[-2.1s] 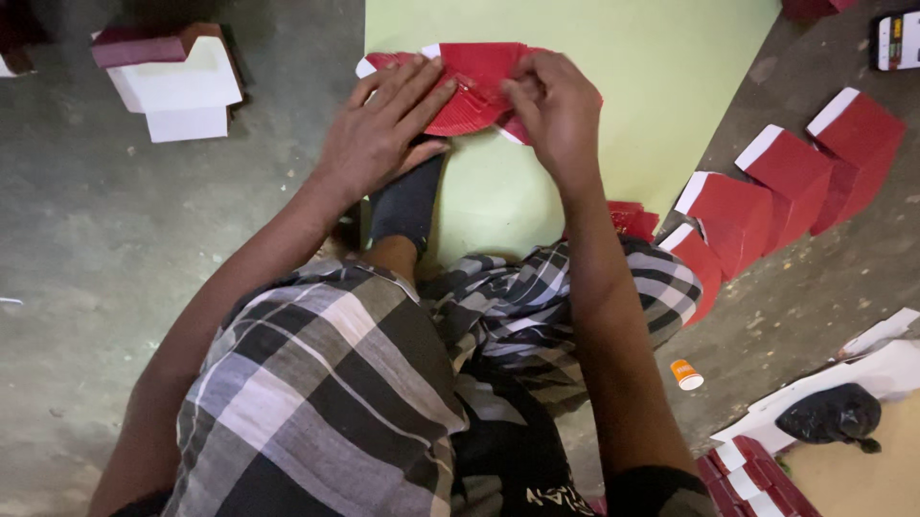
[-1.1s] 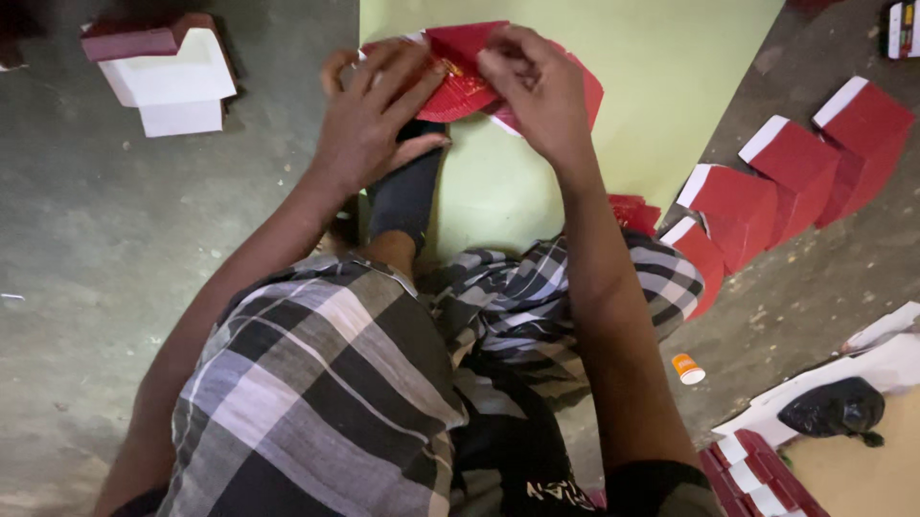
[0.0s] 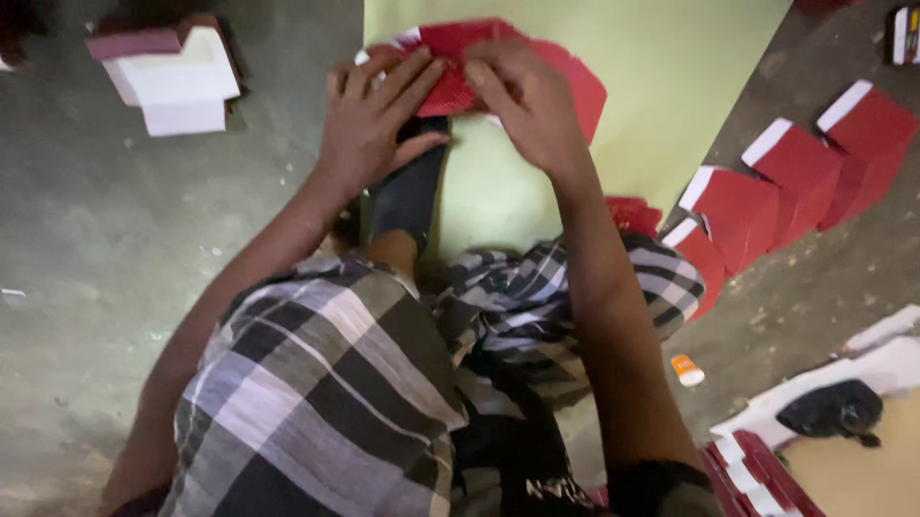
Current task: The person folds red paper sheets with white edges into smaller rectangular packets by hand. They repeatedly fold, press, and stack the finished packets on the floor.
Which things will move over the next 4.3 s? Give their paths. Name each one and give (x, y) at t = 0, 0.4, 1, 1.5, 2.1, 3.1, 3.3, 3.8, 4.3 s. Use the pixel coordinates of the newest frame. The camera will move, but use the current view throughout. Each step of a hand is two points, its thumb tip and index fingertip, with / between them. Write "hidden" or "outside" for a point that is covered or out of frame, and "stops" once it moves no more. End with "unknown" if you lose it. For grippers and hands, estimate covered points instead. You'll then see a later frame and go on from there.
stack of red paper sheets with white edges: (460, 72) (460, 67) (457, 66) (452, 64) (449, 63) (444, 59) (442, 61) (437, 57) (433, 54)
left hand: (443, 143)/(431, 65) (422, 123)/(431, 69) (403, 109)/(427, 66) (403, 103)/(421, 65) (403, 108)/(418, 61) (396, 106)/(407, 59) (397, 107)/(406, 60) (395, 106)/(405, 58) (394, 100)/(392, 60)
right hand: (474, 74)/(483, 49) (483, 55)/(497, 37) (478, 56)/(495, 30) (469, 54)/(483, 27) (470, 55)/(484, 32) (456, 45)/(469, 19) (460, 47)/(474, 26) (449, 49)/(463, 23) (432, 45)/(448, 14)

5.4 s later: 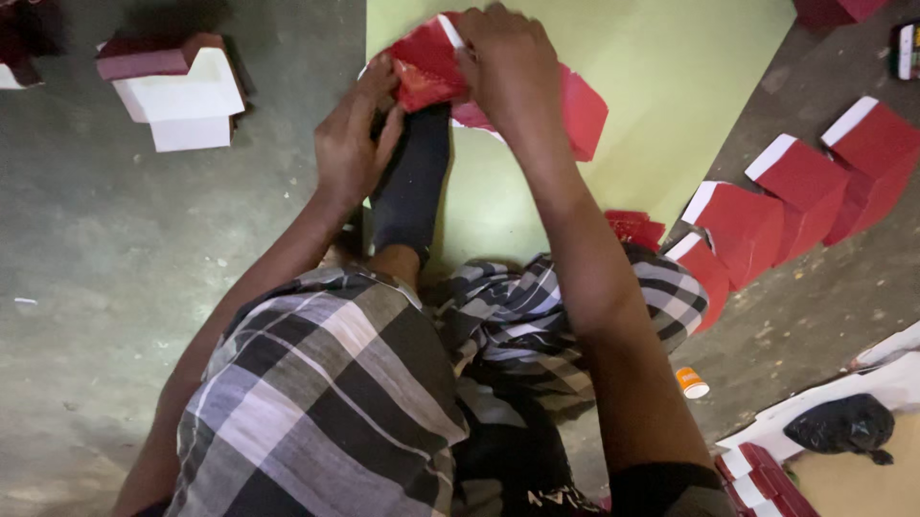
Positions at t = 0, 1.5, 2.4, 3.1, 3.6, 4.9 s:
stack of red paper sheets with white edges: (431, 66) (486, 87) (438, 42) (477, 98) (455, 69) (504, 120)
left hand: (399, 106)/(392, 72) (431, 95)/(411, 38) (431, 71)/(404, 5) (444, 122)/(461, 62) (448, 88)/(431, 45) (482, 153)/(494, 114)
right hand: (437, 60)/(451, 32) outside (440, 75)/(477, 35) (462, 152)/(537, 97) (513, 61)/(459, 10) (560, 148)/(607, 103)

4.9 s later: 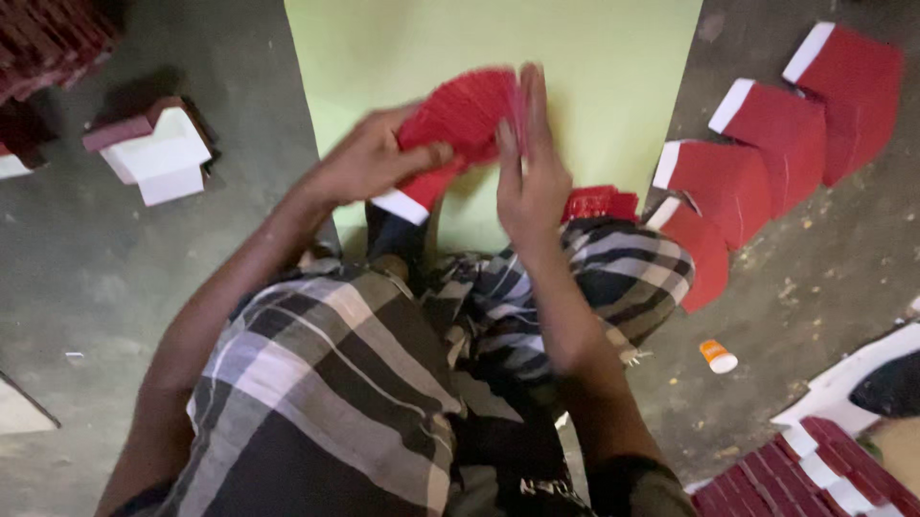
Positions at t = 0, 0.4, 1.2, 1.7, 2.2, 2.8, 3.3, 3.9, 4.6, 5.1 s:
stack of red paper sheets with white edges: (457, 122) (423, 109) (446, 106) (441, 103) (425, 108) (476, 103) (468, 89) (444, 55) (452, 110) (430, 73)
left hand: (442, 157)/(450, 118) (415, 139)/(411, 67) (412, 87)/(416, 82) (421, 98)/(419, 78) (421, 103)/(418, 81) (466, 135)/(445, 103) (464, 90)/(450, 78) (439, 75)/(414, 39) (441, 133)/(433, 84) (426, 92)/(410, 55)
right hand: (514, 138)/(552, 85) (452, 149)/(511, 83) (504, 138)/(515, 67) (484, 136)/(519, 67) (496, 163)/(551, 105) (538, 67)/(494, 72) (597, 24)/outside (420, 148)/(434, 108) (504, 124)/(523, 67) (543, 76)/(560, 52)

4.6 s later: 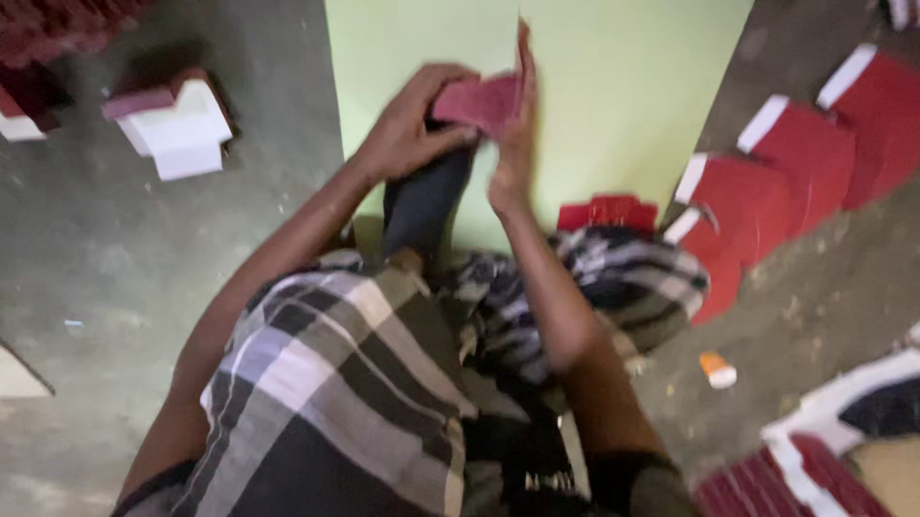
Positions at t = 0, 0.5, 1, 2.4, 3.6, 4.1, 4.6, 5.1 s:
stack of red paper sheets with white edges: (477, 103) (458, 63) (456, 62) (475, 66) (480, 96) (466, 88) (464, 76) (465, 76)
left hand: (464, 126)/(461, 75) (453, 83)/(439, 43) (450, 73)/(436, 46) (461, 99)/(454, 42) (448, 82)/(455, 65) (464, 110)/(455, 51) (463, 96)/(451, 40) (463, 93)/(451, 37)
right hand: (530, 122)/(552, 65) (571, 75)/(589, 52) (554, 54)/(640, 23) (495, 110)/(571, 60) (495, 141)/(523, 66) (465, 161)/(495, 112) (464, 160)/(489, 112) (484, 146)/(484, 99)

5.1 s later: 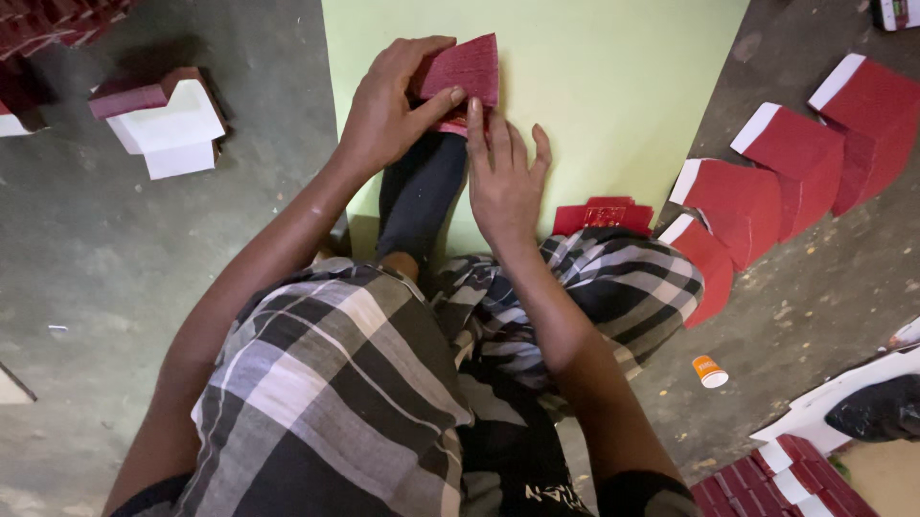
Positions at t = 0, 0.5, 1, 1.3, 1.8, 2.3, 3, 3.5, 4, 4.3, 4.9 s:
stack of red paper sheets with white edges: (460, 79) (460, 78) (466, 101) (466, 100) (469, 110) (475, 76) (448, 29) (487, 134) (503, 121) (506, 119) (515, 115)
left hand: (458, 95)/(446, 40) (452, 84)/(447, 42) (427, 57)/(449, 65) (419, 60)/(446, 71) (448, 83)/(448, 70) (469, 104)/(454, 64) (444, 56)/(416, 15) (473, 158)/(483, 121) (481, 132)/(498, 109) (471, 141)/(489, 115) (477, 135)/(497, 115)
right hand: (479, 149)/(479, 102) (473, 141)/(479, 108) (513, 123)/(529, 45) (441, 154)/(478, 92) (548, 78)/(487, 72) (560, 74)/(497, 41) (521, 108)/(545, 64) (522, 144)/(552, 71) (479, 129)/(554, 60) (532, 126)/(549, 76) (509, 121)/(509, 115)

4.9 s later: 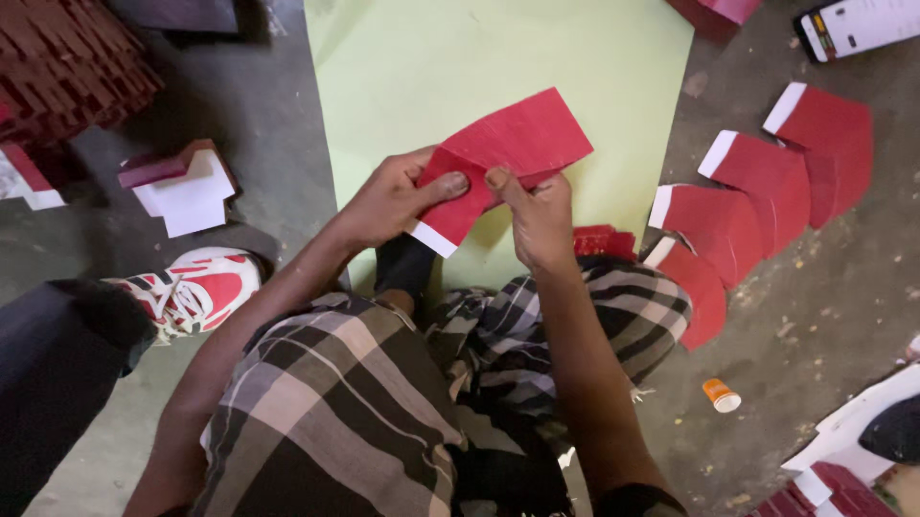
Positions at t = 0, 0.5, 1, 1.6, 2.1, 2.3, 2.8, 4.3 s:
stack of red paper sheets with white edges: (496, 158) (494, 154) (497, 155) (493, 151) (490, 153) (492, 150) (486, 157) (475, 156)
left hand: (462, 178)/(480, 160) (464, 173)/(476, 157) (464, 173)/(476, 159) (460, 173)/(473, 157) (461, 172)/(471, 156) (459, 172)/(470, 155) (453, 174)/(464, 154) (434, 177)/(445, 159)
right hand: (491, 164)/(491, 159) (487, 164)/(489, 155) (489, 172)/(497, 156) (482, 170)/(487, 157) (486, 170)/(491, 157) (483, 171)/(486, 162) (488, 171)/(491, 160) (540, 170)/(533, 149)

